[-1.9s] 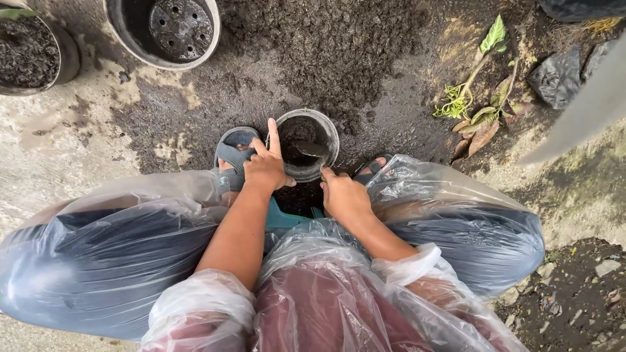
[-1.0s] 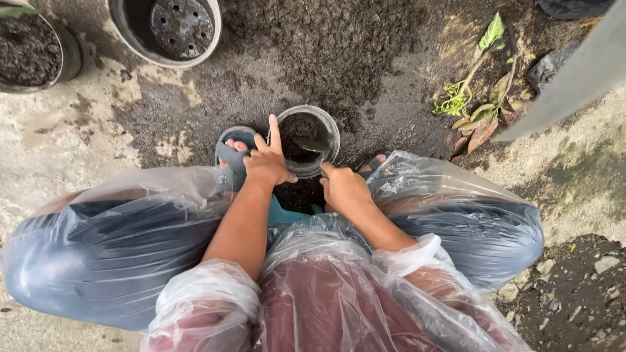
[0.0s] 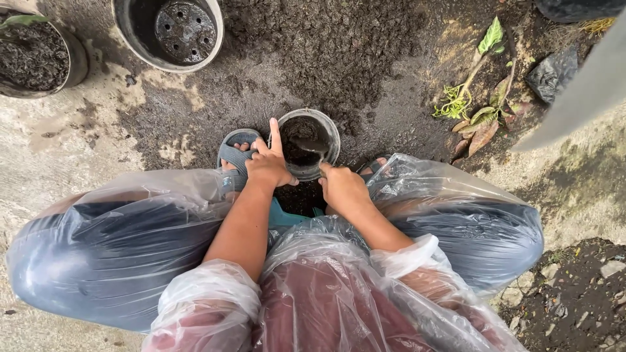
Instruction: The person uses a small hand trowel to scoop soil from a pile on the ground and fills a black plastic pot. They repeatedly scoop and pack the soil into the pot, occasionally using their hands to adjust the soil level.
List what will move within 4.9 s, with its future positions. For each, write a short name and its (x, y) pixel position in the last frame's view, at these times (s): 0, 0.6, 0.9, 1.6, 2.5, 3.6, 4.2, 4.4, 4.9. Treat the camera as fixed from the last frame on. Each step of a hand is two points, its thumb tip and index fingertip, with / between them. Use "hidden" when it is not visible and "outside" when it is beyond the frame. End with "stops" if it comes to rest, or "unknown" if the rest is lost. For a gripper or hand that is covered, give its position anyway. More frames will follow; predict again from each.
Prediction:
small metal hand trowel with wooden handle: (321, 154) (322, 152) (321, 154) (321, 151) (346, 148) (355, 159) (368, 167) (373, 170) (393, 182)
left hand: (298, 180)/(270, 121) (297, 181)/(270, 121) (296, 181)/(269, 121) (297, 182)/(269, 123) (279, 170)/(264, 113) (347, 137)/(339, 116) (390, 105)/(385, 107) (451, 96)/(458, 92) (388, 67)/(435, 6)
right hand: (323, 182)/(322, 171) (327, 181)/(327, 173) (328, 182)/(327, 176) (325, 179)/(323, 169) (350, 183)/(352, 166) (369, 176)/(381, 165) (399, 149)/(417, 108) (425, 200)/(462, 134) outside

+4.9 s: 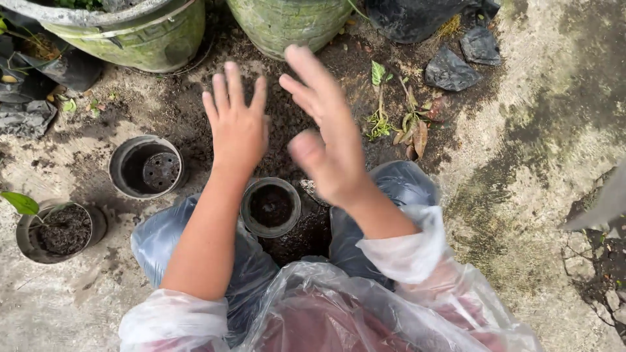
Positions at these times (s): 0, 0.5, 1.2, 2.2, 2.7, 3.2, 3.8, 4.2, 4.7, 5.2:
small metal hand trowel with wooden handle: (316, 194) (316, 194) (316, 194) (313, 191) (312, 190) (285, 181) (260, 200) (258, 205) (256, 211) (254, 200)
left hand: (261, 120)/(259, 76) (278, 114)/(282, 75) (294, 131)/(292, 96) (269, 120)/(321, 126) (277, 140)/(272, 117) (209, 165)/(208, 155) (226, 225)/(226, 204) (231, 220)/(233, 202) (232, 223)/(232, 205) (230, 228)/(231, 206)
right hand: (302, 138)/(301, 53) (281, 82)/(256, 83) (307, 111)/(285, 106) (329, 161)/(345, 149) (332, 206)/(338, 194) (295, 191)/(303, 180) (257, 219)/(252, 209) (253, 226)/(250, 217) (251, 231)/(248, 222) (254, 222)/(253, 212)

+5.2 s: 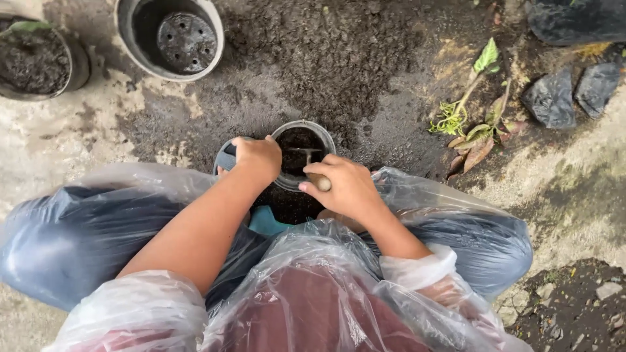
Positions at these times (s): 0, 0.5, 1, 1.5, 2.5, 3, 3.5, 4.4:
left hand: (259, 165)/(266, 139) (259, 169)/(266, 140) (258, 174)/(267, 140) (259, 172)/(266, 139) (259, 166)/(265, 137) (261, 166)/(265, 139) (258, 168)/(264, 140) (254, 160)/(249, 164)
right hand: (305, 188)/(306, 173) (319, 184)/(312, 167) (326, 181)/(315, 165) (320, 199)/(312, 184) (313, 189)/(305, 170) (317, 189)/(312, 168) (314, 199)/(309, 178) (317, 200)/(309, 182)

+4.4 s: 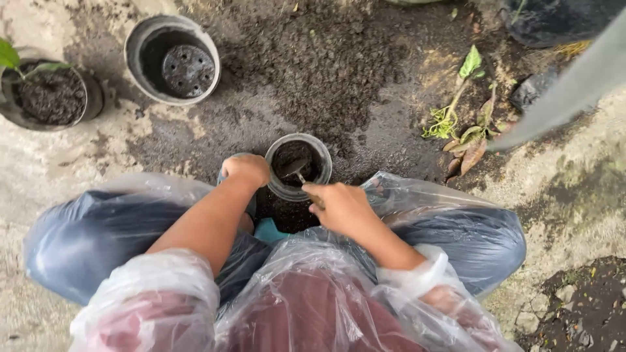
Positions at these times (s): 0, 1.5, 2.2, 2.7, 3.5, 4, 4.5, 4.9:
left hand: (254, 173)/(250, 178) (256, 165)/(247, 176) (257, 159)/(252, 164) (257, 158)/(254, 163) (256, 152)/(253, 160) (255, 156)/(253, 164) (261, 158)/(254, 162) (256, 155)/(252, 163)

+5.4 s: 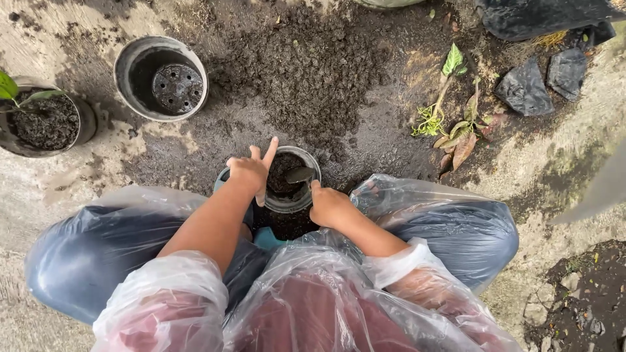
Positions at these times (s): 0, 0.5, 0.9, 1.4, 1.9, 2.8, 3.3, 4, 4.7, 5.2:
small metal hand trowel with wooden handle: (307, 177) (312, 174) (314, 179) (312, 175) (310, 173) (312, 183) (313, 189) (311, 187) (317, 178) (318, 184)
left hand: (257, 205)/(271, 139) (274, 208)/(272, 140) (274, 208)/(273, 140) (281, 212)/(273, 144) (282, 212)/(272, 144) (284, 213)/(275, 144) (285, 210)/(275, 142) (278, 203)/(277, 140) (287, 213)/(276, 143) (288, 211)/(277, 142)
right hand: (318, 205)/(318, 184) (313, 202)/(315, 189) (320, 207)/(319, 197) (319, 199)/(315, 188) (316, 199)/(313, 187) (314, 209)/(316, 196) (313, 211)/(323, 204) (311, 208)/(318, 205) (320, 198)/(327, 192) (321, 205)/(328, 199)

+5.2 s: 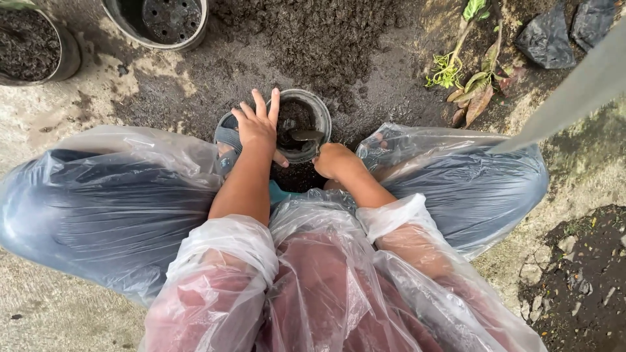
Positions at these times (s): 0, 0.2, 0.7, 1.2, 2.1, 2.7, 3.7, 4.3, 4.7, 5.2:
small metal hand trowel with wooden handle: (315, 138) (316, 134) (312, 131) (310, 135) (324, 132) (396, 119) (394, 103) (349, 121) (345, 122) (340, 128)
left hand: (283, 167)/(273, 90) (283, 165)/(273, 90) (283, 168)/(273, 92) (283, 167)/(274, 91) (283, 162)/(271, 86) (269, 156)/(276, 89) (262, 149)/(272, 91) (260, 141)/(271, 88) (262, 141)/(271, 89) (264, 148)/(272, 89)
right hand: (318, 160)/(326, 156) (319, 153)/(326, 151) (316, 151)/(323, 147) (313, 154)/(320, 149) (344, 151)/(344, 143) (417, 147)/(417, 132) (411, 127)/(406, 116) (382, 119)/(377, 124) (381, 123)/(375, 126) (371, 130)/(369, 132)

